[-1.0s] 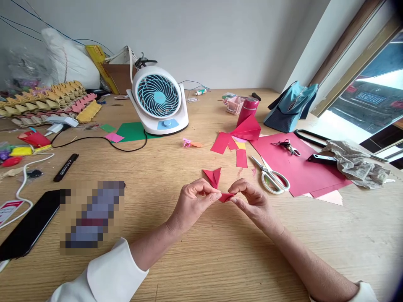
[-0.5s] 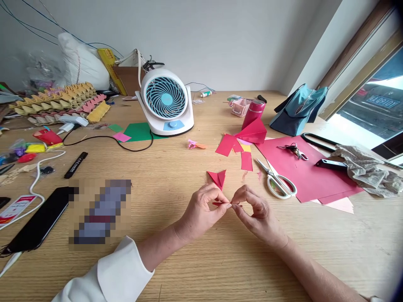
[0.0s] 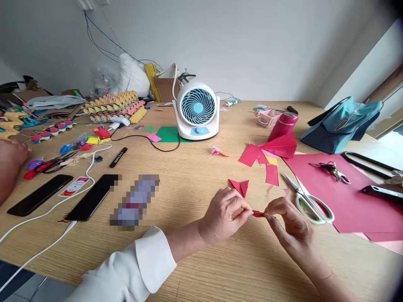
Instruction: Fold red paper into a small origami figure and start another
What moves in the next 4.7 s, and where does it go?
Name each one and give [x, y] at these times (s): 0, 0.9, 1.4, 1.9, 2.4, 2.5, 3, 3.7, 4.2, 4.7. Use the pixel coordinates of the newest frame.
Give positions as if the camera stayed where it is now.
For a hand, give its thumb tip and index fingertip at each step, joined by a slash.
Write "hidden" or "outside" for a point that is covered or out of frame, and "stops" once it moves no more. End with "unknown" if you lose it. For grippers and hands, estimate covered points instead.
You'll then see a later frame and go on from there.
small red folded origami piece: [258, 214] [257, 201] [260, 210] [253, 206] [253, 207] [251, 208] [252, 208] [251, 210] [252, 213] [254, 219]
left hand: [251, 208]/[249, 212] [245, 205]/[249, 209] [257, 220]/[258, 211] [248, 211]/[252, 206] [243, 205]/[258, 197] [242, 203]/[255, 197] [259, 222]/[255, 200] [246, 210]/[259, 209] [244, 215]/[255, 222] [242, 222]/[255, 227]
right hand: [267, 214]/[267, 218] [268, 205]/[272, 199] [263, 204]/[262, 215] [254, 212]/[255, 217] [255, 211]/[255, 205] [254, 210]/[254, 207] [258, 206]/[259, 211] [257, 209]/[259, 206] [255, 210]/[260, 216] [258, 208]/[260, 212]

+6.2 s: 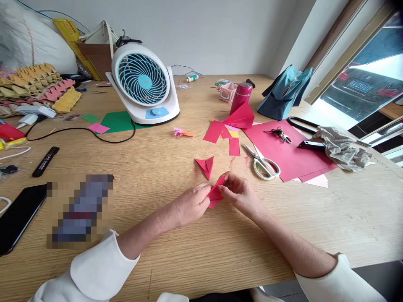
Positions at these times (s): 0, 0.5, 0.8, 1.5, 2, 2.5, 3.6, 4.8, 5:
small red folded origami piece: [215, 193] [209, 193] [210, 195] [211, 196] [212, 192] [212, 186] [213, 183] [215, 185] [212, 194]
left hand: [207, 196]/[220, 197] [214, 177]/[223, 184] [218, 184]/[226, 191] [220, 189]/[228, 190] [223, 191]/[227, 189] [212, 187]/[223, 185] [213, 186]/[222, 176] [214, 187]/[222, 181] [218, 188]/[224, 185]
right hand: [216, 185]/[220, 187] [216, 188]/[218, 189] [217, 187]/[219, 188] [222, 184]/[223, 189] [223, 183]/[221, 189] [218, 187]/[218, 186] [223, 184]/[223, 180] [220, 185]/[219, 184] [220, 185]/[219, 184]

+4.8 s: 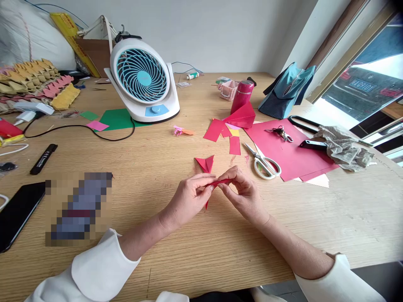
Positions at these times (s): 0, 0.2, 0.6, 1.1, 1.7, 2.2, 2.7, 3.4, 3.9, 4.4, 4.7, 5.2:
small red folded origami piece: [215, 184] [212, 194] [212, 197] [210, 195] [210, 196] [206, 204] [208, 203] [213, 180] [213, 184] [213, 176] [215, 176] [212, 179]
left hand: [214, 186]/[222, 180] [218, 187]/[224, 184] [220, 187]/[225, 185] [219, 185]/[224, 189] [222, 187]/[226, 192] [219, 186]/[222, 192] [217, 187]/[223, 189] [214, 183]/[219, 175] [217, 182]/[217, 183] [213, 179]/[214, 175] [211, 181]/[216, 177] [209, 180]/[214, 179]
right hand: [220, 185]/[219, 183] [220, 184]/[219, 183] [222, 183]/[219, 185] [223, 180]/[218, 177] [226, 178]/[222, 182] [219, 183]/[220, 186] [223, 180]/[221, 184] [223, 185]/[225, 189] [219, 195]/[216, 196] [224, 192]/[221, 193] [226, 191]/[224, 193] [222, 195]/[218, 195]

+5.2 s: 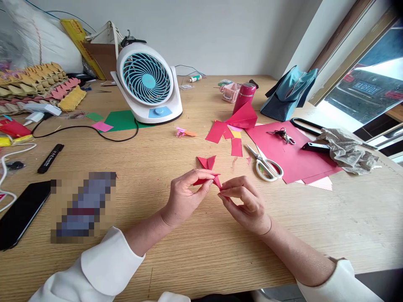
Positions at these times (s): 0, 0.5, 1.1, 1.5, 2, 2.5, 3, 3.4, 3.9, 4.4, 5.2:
small red folded origami piece: [214, 180] [215, 193] [214, 192] [216, 187] [218, 190] [222, 194] [222, 183] [219, 187] [220, 186] [220, 186] [217, 182]
left hand: [211, 181]/[216, 180] [217, 183]/[218, 183] [217, 185]/[215, 189] [214, 182]/[215, 184] [218, 187]/[220, 187] [215, 190]/[217, 195] [217, 185]/[215, 190] [217, 182]/[213, 189] [217, 183]/[211, 193] [217, 184]/[209, 192] [218, 182]/[209, 189]
right hand: [224, 196]/[220, 196] [220, 191]/[221, 180] [216, 191]/[217, 191] [222, 186]/[223, 187] [223, 185]/[223, 188] [222, 188]/[224, 193] [221, 182]/[223, 185] [216, 188]/[219, 191] [211, 193]/[219, 197] [209, 192]/[222, 199] [210, 196]/[219, 198]

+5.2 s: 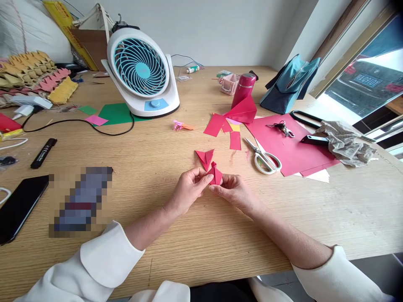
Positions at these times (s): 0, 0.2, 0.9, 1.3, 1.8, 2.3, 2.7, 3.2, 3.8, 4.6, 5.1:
small red folded origami piece: [215, 175] [213, 175] [210, 182] [212, 184] [209, 182] [208, 180] [200, 172] [208, 175] stops
left hand: [216, 174]/[207, 182] [213, 173]/[205, 182] [212, 171]/[205, 182] [215, 174]/[208, 184] [212, 172]/[206, 182] [211, 169]/[206, 180] [203, 161]/[195, 173] [199, 160]/[204, 178] [206, 165]/[201, 181] [209, 178]/[216, 159] [208, 176]/[215, 155]
right hand: [208, 189]/[217, 191] [209, 189]/[218, 191] [206, 194]/[219, 198] [206, 192]/[215, 197] [206, 192]/[216, 199] [208, 193]/[221, 198] [214, 187]/[225, 194] [209, 188]/[219, 198] [209, 188]/[218, 197] [212, 181]/[210, 194] [213, 182]/[210, 195]

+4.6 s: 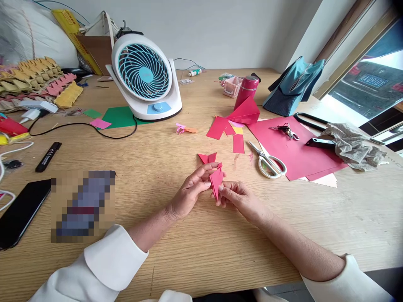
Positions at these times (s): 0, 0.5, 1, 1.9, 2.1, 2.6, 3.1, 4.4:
small red folded origami piece: [217, 181] [215, 180] [215, 180] [218, 192] [222, 191] [223, 194] [215, 193] [215, 191]
left hand: [213, 184]/[220, 164] [212, 181]/[219, 160] [214, 181]/[217, 160] [220, 188]/[229, 191] [219, 186]/[229, 185] [219, 188]/[227, 184] [220, 184]/[223, 182] [221, 183]/[216, 187]
right hand: [216, 186]/[213, 200] [216, 187]/[214, 200] [217, 189]/[222, 195] [222, 181]/[222, 185] [223, 181]/[222, 185] [224, 182]/[222, 186] [222, 185]/[220, 188] [214, 190]/[217, 192]

